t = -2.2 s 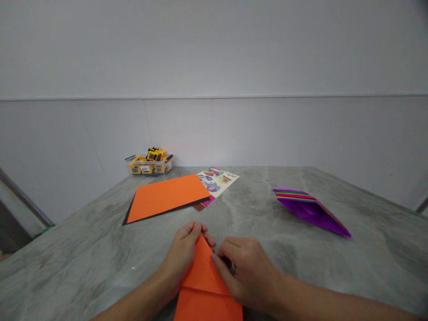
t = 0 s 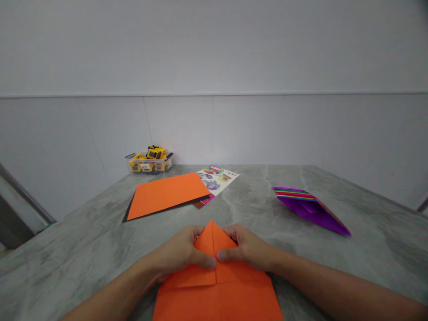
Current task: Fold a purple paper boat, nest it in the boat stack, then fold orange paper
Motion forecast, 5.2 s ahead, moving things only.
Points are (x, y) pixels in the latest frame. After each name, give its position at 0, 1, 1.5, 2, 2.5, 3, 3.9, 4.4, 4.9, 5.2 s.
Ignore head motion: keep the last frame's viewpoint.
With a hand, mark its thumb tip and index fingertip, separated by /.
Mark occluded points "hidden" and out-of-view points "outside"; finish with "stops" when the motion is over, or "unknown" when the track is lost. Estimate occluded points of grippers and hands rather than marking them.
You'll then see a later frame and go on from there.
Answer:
folded orange paper: (217, 281) (217, 284) (221, 288) (222, 290) (223, 290) (223, 291) (214, 283) (215, 285) (221, 293) (220, 285)
left hand: (217, 267)/(228, 248) (214, 271)/(224, 259) (215, 289)/(225, 273) (216, 285)/(226, 275) (217, 288)/(228, 279) (217, 288)/(226, 279) (217, 252)/(220, 258) (218, 230)/(217, 261) (220, 284)/(225, 278) (219, 259)/(219, 265)
right hand: (219, 261)/(213, 259) (218, 261)/(217, 261) (217, 250)/(220, 251) (216, 246)/(225, 251) (219, 234)/(231, 250) (221, 240)/(221, 245) (215, 285)/(210, 215) (212, 264)/(210, 224) (216, 235)/(221, 243) (211, 252)/(210, 225)

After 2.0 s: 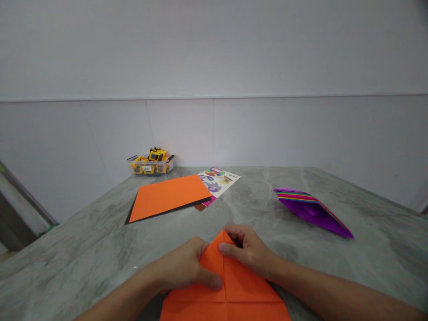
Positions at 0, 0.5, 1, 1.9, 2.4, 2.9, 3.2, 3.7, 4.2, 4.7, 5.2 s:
folded orange paper: (225, 292) (226, 293) (226, 294) (216, 285) (218, 287) (223, 295) (222, 288) (219, 295) (226, 299) (209, 270) (209, 244)
left hand: (219, 288)/(228, 278) (220, 291)/(230, 282) (220, 291)/(228, 282) (219, 254)/(222, 261) (220, 232)/(219, 264) (222, 287)/(227, 281) (221, 261)/(221, 267) (223, 243)/(216, 258) (224, 244)/(214, 269) (212, 238)/(214, 231) (209, 221)/(207, 214)
right hand: (219, 248)/(227, 253) (221, 236)/(233, 252) (223, 243)/(223, 248) (217, 288)/(212, 217) (214, 267)/(212, 226) (218, 238)/(223, 245) (213, 254)/(212, 227) (215, 306)/(207, 229) (213, 257)/(219, 254) (219, 240)/(216, 218) (227, 217)/(234, 198)

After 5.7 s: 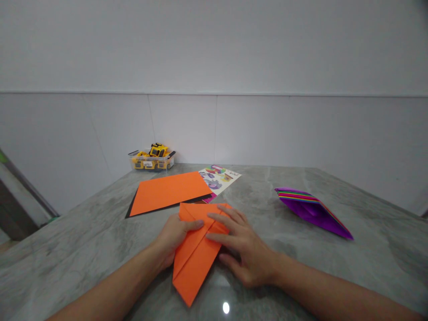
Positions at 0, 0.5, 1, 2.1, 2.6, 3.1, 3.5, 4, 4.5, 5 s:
folded orange paper: (200, 244) (201, 250) (215, 238) (216, 236) (217, 238) (216, 239) (216, 236) (213, 274) (225, 267) (224, 276)
left hand: (209, 224)/(210, 214) (202, 224)/(206, 218) (216, 268)/(218, 238) (204, 262)/(225, 252) (194, 263)/(224, 250) (188, 256)/(204, 256) (211, 252)/(217, 258) (210, 259)/(199, 266) (213, 256)/(222, 255) (218, 269)/(226, 229)
right hand: (224, 253)/(209, 235) (213, 275)/(210, 257) (217, 260)/(217, 249) (234, 259)/(215, 251) (240, 256)/(232, 259) (239, 253)/(231, 259) (234, 254)/(227, 256) (228, 254)/(231, 258) (232, 224)/(225, 217) (235, 252)/(220, 238)

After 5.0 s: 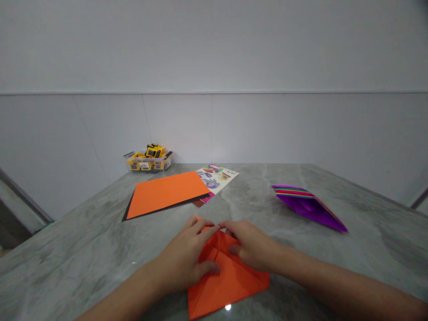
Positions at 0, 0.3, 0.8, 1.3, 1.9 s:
folded orange paper: (223, 275) (226, 277) (225, 280) (222, 284) (223, 286)
left hand: (217, 268)/(224, 228) (218, 274)/(219, 236) (219, 278)/(213, 247) (198, 276)/(201, 258) (199, 266)/(201, 272)
right hand: (234, 250)/(219, 237) (230, 250)/(221, 243) (232, 265)/(228, 253) (237, 258)/(228, 260) (230, 262)/(224, 267)

